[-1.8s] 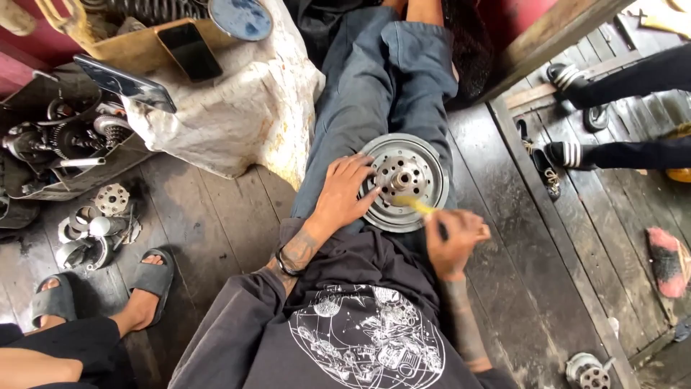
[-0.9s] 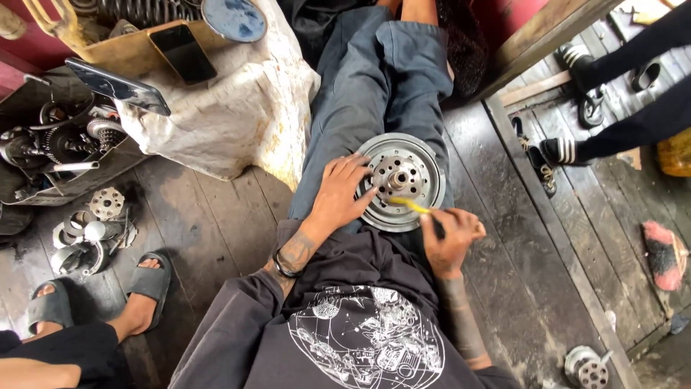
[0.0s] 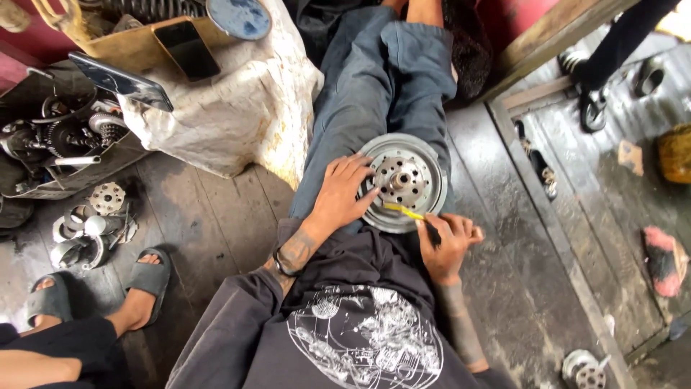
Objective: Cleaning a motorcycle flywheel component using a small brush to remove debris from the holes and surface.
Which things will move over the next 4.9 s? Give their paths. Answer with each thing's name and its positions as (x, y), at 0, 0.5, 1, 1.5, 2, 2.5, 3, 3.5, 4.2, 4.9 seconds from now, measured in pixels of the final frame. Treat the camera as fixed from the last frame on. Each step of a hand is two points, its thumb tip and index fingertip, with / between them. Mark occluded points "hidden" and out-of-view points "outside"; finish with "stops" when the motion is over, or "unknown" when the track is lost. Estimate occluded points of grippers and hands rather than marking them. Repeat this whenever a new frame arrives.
small yellow brush: (425, 219) (444, 207) (446, 207) (423, 222) (462, 203) (442, 196) (463, 176) (435, 185) (456, 181) (449, 184)
right hand: (417, 220)/(426, 216) (440, 207)/(447, 208) (441, 207)/(446, 206) (414, 222)/(422, 219) (463, 205)/(466, 204) (432, 192)/(445, 192) (457, 172)/(470, 178) (426, 179)/(439, 185) (453, 176)/(463, 181) (444, 177)/(454, 190)

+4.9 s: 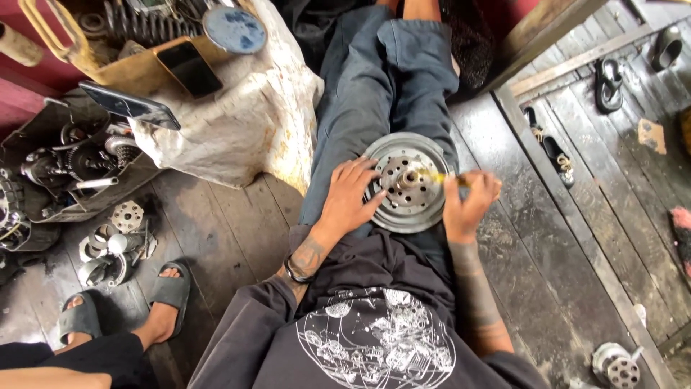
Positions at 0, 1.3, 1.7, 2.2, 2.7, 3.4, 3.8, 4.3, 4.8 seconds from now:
small yellow brush: (456, 179) (460, 201) (447, 209) (455, 209) (464, 204) (451, 212) (467, 202) (453, 204) (457, 207)
left hand: (387, 191)/(380, 178) (386, 191)/(380, 176) (386, 190)/(379, 176) (386, 190)/(380, 177) (387, 191)/(381, 174) (380, 210)/(333, 172) (383, 210)/(337, 174) (309, 103)/(190, 27) (381, 127)/(375, 55)
right hand: (449, 173)/(461, 185) (449, 192)/(461, 199) (429, 204)/(444, 210) (443, 201)/(453, 207) (455, 194)/(465, 203) (437, 205)/(448, 212) (465, 191)/(470, 200) (445, 196)/(453, 205) (454, 200)/(456, 208)

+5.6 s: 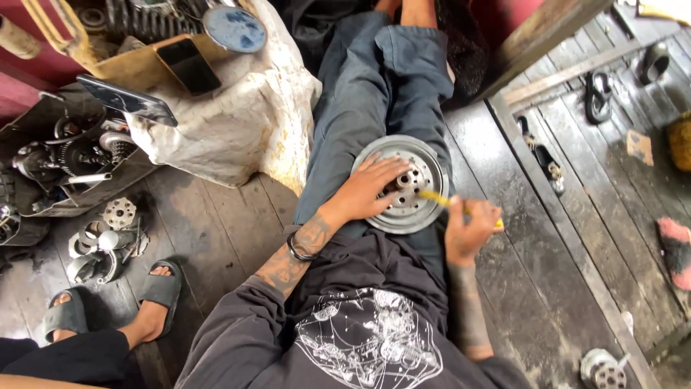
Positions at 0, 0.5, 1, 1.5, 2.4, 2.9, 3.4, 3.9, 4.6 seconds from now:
small yellow brush: (459, 207) (461, 205) (448, 212) (447, 214) (444, 215) (450, 212) (460, 208) (462, 207) (450, 211)
right hand: (456, 197)/(461, 206) (458, 196)/(462, 204) (437, 203)/(445, 212) (437, 205)/(442, 214) (432, 206)/(442, 215) (442, 204)/(449, 213) (458, 197)/(462, 205) (461, 197)/(465, 203) (441, 203)/(448, 212)

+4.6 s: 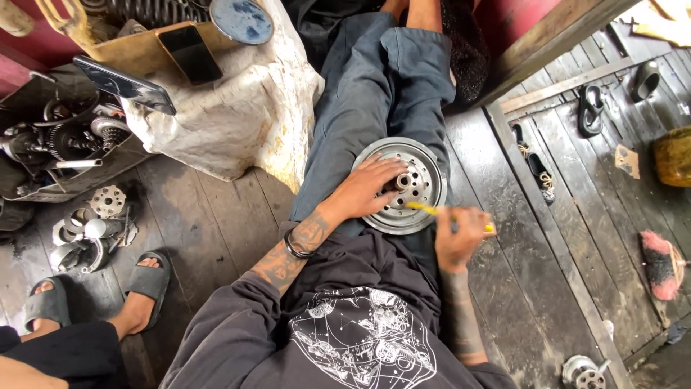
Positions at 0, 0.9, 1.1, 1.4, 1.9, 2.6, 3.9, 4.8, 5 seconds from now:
right hand: (440, 207)/(447, 216) (436, 208)/(441, 216) (463, 200)/(464, 210) (463, 202)/(462, 212) (454, 204)/(456, 212) (451, 207)/(453, 217) (447, 204)/(449, 214) (460, 199)/(462, 208) (440, 210)/(444, 219)

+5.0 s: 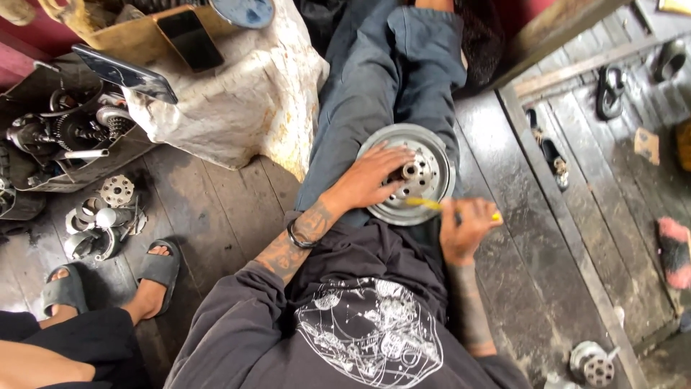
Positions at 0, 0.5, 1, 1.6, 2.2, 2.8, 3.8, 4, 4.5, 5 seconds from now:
small yellow brush: (452, 207) (453, 208) (471, 200) (469, 201) (466, 201) (462, 201) (440, 213) (468, 198) (451, 205) (452, 207)
right hand: (448, 200)/(452, 210) (449, 199)/(452, 209) (476, 192)/(475, 200) (471, 191)/(473, 201) (466, 193)/(468, 201) (465, 191)/(466, 200) (431, 205)/(440, 213) (473, 190)/(474, 197) (449, 196)/(451, 207) (449, 199)/(452, 208)

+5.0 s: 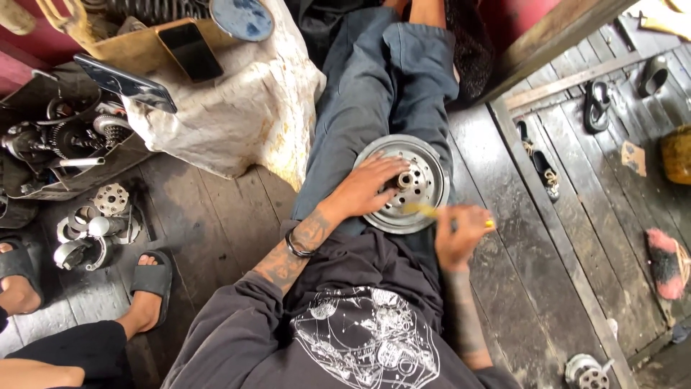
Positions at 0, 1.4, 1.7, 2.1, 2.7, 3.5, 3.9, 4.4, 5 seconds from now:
small yellow brush: (447, 215) (450, 208) (450, 212) (463, 206) (463, 205) (434, 218) (447, 211) (446, 213) (455, 208)
right hand: (444, 207)/(447, 216) (449, 197)/(453, 206) (447, 202)/(451, 211) (467, 197)/(467, 205) (465, 197)/(466, 205) (423, 210)/(434, 218) (447, 201)/(450, 210) (443, 204)/(446, 213) (457, 199)/(458, 205)

